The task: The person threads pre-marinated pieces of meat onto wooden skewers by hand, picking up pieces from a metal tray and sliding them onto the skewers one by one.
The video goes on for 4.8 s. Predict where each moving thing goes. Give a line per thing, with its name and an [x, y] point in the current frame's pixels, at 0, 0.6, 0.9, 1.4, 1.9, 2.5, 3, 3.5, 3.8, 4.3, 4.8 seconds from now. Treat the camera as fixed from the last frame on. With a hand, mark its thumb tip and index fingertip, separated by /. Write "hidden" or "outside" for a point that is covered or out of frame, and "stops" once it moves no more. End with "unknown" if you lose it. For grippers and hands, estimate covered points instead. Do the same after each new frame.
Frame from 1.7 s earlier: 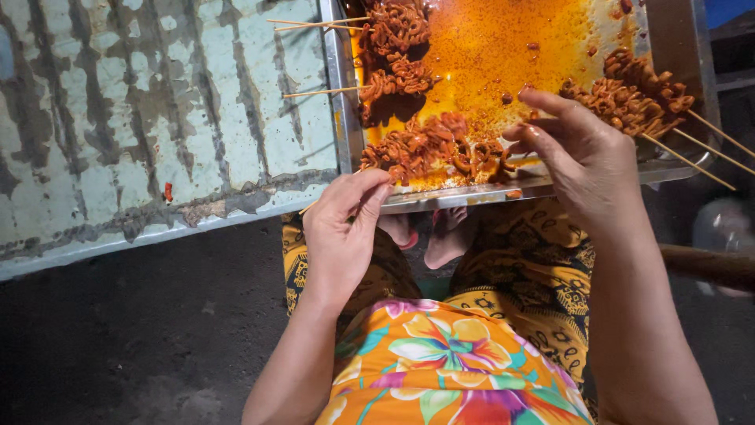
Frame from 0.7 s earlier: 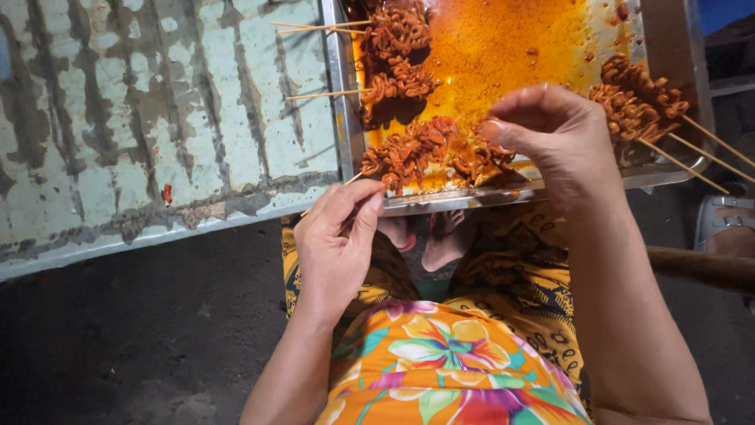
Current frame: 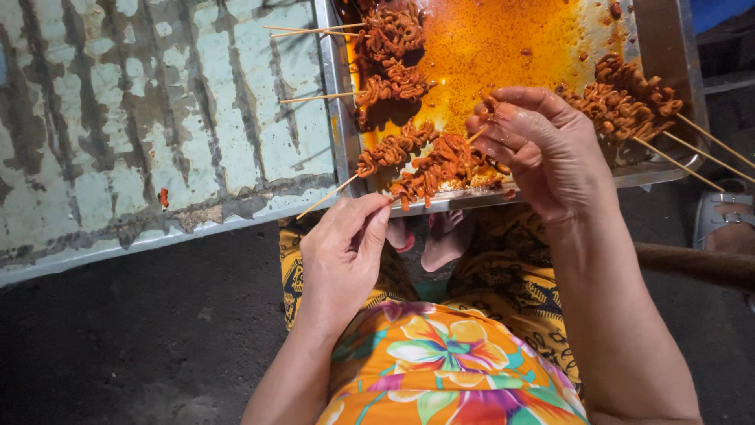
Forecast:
wooden skewer of marinated meat: [434, 168] [429, 161] [425, 163] [423, 164] [427, 160] [418, 146] [418, 162] [436, 163] stops
strand of marinated meat: [486, 120] [480, 119] [476, 122] [468, 122] [455, 130] hidden hidden hidden hidden hidden hidden
strand of marinated meat: hidden hidden hidden hidden hidden [465, 165] [483, 141] [477, 135] [475, 131] [479, 123] [485, 117]
right hand: [511, 115]/[507, 98] [504, 112]/[504, 99] [503, 114]/[503, 102] [493, 119]/[495, 102] [482, 126]/[484, 108] [458, 175]/[466, 159] [493, 132]/[491, 123] [505, 128]/[500, 113] [499, 126]/[498, 109] [503, 117]/[502, 105] [511, 112]/[508, 100]

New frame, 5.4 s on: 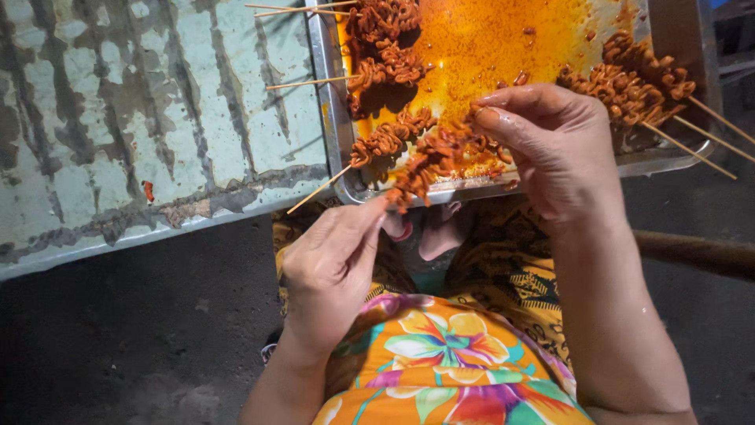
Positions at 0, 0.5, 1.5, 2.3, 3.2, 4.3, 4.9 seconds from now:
wooden skewer of marinated meat: [427, 161] [427, 159] [427, 142] [491, 49] [585, 91] [646, 54] [646, 54]
wooden skewer of marinated meat: [389, 137] [389, 137] [389, 137] [389, 137] [380, 170] [524, 113] [483, 109]
left hand: [373, 218]/[374, 198] [376, 211]/[374, 196] [383, 200]/[386, 189] [372, 160]/[373, 136] [340, 191]/[341, 187] [453, 167]/[452, 148] [424, 158]/[427, 148]
right hand: [494, 120]/[496, 103] [483, 124]/[480, 109] [410, 184]/[420, 130] [484, 63]/[472, 47] [601, 98]/[623, 58] [509, 132]/[507, 107] [509, 88]/[485, 81]

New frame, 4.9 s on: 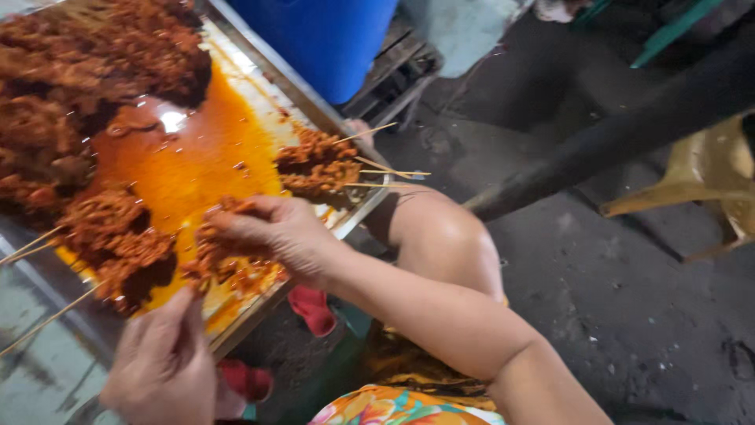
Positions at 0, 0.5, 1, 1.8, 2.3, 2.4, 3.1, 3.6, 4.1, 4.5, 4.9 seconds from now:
wooden skewer of marinated meat: [218, 242] [210, 245] [217, 236] [207, 234] [225, 237] [224, 235] [144, 252] [150, 261] [168, 265] [208, 260] [201, 258]
strand of marinated meat: hidden hidden hidden hidden hidden hidden [226, 271] [212, 277] [219, 237] [228, 208] [218, 212]
left hand: [192, 304]/[186, 297] [190, 309]/[180, 304] [198, 304]/[188, 293] [199, 296]/[190, 287] [211, 298]/[197, 289] [208, 300]/[192, 291] [148, 312]/[132, 304] [153, 316]/[137, 309] [160, 325]/[146, 316] [180, 319]/[169, 310] [177, 316]/[164, 307]
right hand: [227, 219]/[214, 218] [218, 227]/[201, 218] [234, 199]/[215, 199] [249, 246]/[222, 221] [220, 278]/[211, 240] [222, 273]/[212, 239] [310, 209]/[299, 195] [243, 273]/[238, 269] [255, 201]/[249, 196] [273, 179]/[265, 169] [268, 184]/[257, 175]

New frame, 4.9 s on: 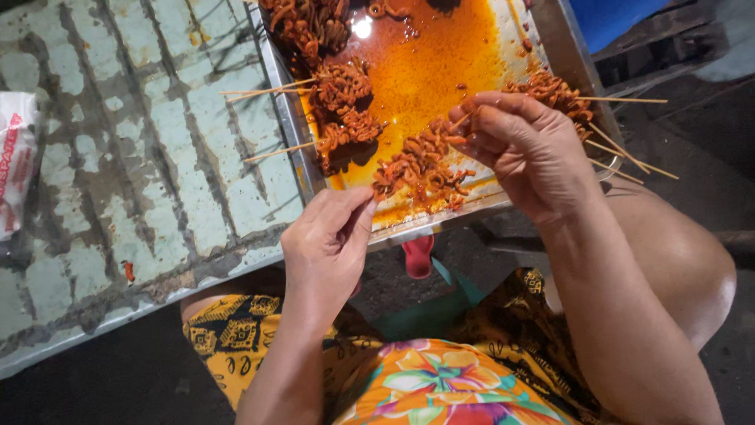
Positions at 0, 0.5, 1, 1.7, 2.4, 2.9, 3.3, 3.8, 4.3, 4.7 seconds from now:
wooden skewer of marinated meat: [415, 159] [418, 158] [422, 142] [417, 143] [422, 148] [422, 145] [421, 146] [384, 136] [378, 135] [378, 134]
left hand: [369, 203]/[365, 190] [372, 207]/[370, 189] [375, 197]/[369, 183] [372, 198]/[366, 184] [376, 204]/[374, 187] [371, 199]/[368, 182] [373, 199]/[369, 185] [344, 191]/[339, 178] [338, 189]/[333, 177] [337, 189]/[332, 176]
right hand: [493, 113]/[485, 100] [489, 122]/[484, 106] [479, 132]/[469, 94] [484, 109]/[475, 97] [497, 100]/[503, 86] [479, 110]/[481, 79] [478, 114]/[475, 72] [478, 131]/[459, 119] [454, 156]/[461, 142] [442, 166]/[454, 159]

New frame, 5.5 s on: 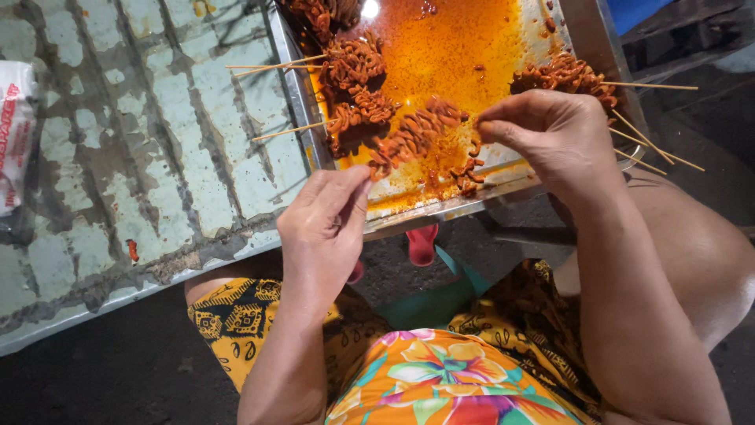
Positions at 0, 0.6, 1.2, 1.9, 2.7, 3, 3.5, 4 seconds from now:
wooden skewer of marinated meat: [415, 133] [434, 141] [441, 147] [466, 132] [461, 122] [464, 117] [459, 118] [464, 140]
strand of marinated meat: [472, 153] [475, 136] [477, 136] [494, 109] hidden hidden hidden hidden
left hand: [367, 185]/[363, 170] [381, 190]/[379, 174] [379, 196]/[382, 177] [409, 188]/[404, 175] [406, 192]/[407, 181] [406, 193]/[405, 182] [407, 194]/[405, 182] [411, 201]/[407, 188]
right hand: [490, 126]/[487, 116] [508, 104]/[496, 95] [502, 107]/[493, 99] [472, 128]/[478, 87] [432, 175]/[439, 141] [431, 161]/[436, 124] [447, 140]/[442, 119] [483, 108]/[477, 90]

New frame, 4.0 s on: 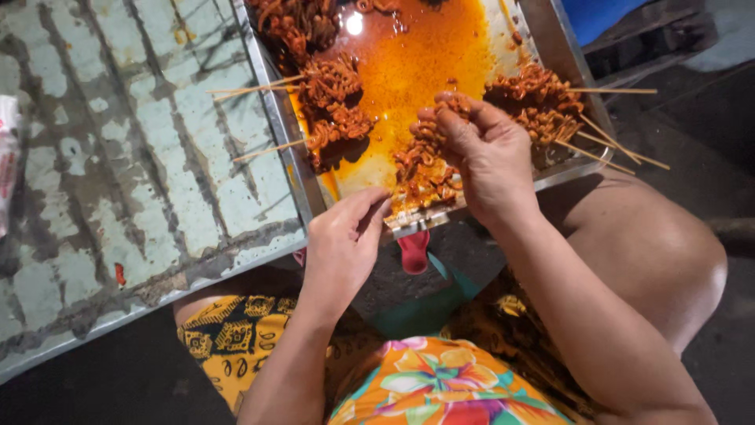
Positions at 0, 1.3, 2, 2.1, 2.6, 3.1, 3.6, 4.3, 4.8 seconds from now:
wooden skewer of marinated meat: [429, 142] [512, 85] [521, 88] stops
wooden skewer: [276, 148] [286, 143] [342, 179] [370, 175] [336, 178] [335, 177] [282, 176] [215, 174] [187, 212]
clump of coiled marinated meat: [340, 128] [340, 128] [367, 143] [368, 146] [339, 145] stops
left hand: [387, 203]/[382, 191] [280, 164]/[275, 149] [337, 185]/[335, 177] [343, 189]/[341, 184] [339, 187]/[339, 181] [339, 199]/[338, 187] [351, 203]/[346, 196] [194, 198]/[190, 195] [291, 106]/[294, 98]
right hand: [450, 110]/[444, 92] [535, 116]/[524, 87] [419, 183]/[411, 186] [405, 183]/[396, 187] [431, 161]/[421, 150] [435, 169]/[430, 141] [377, 210]/[369, 191] [419, 174]/[426, 164] [438, 209]/[410, 182]

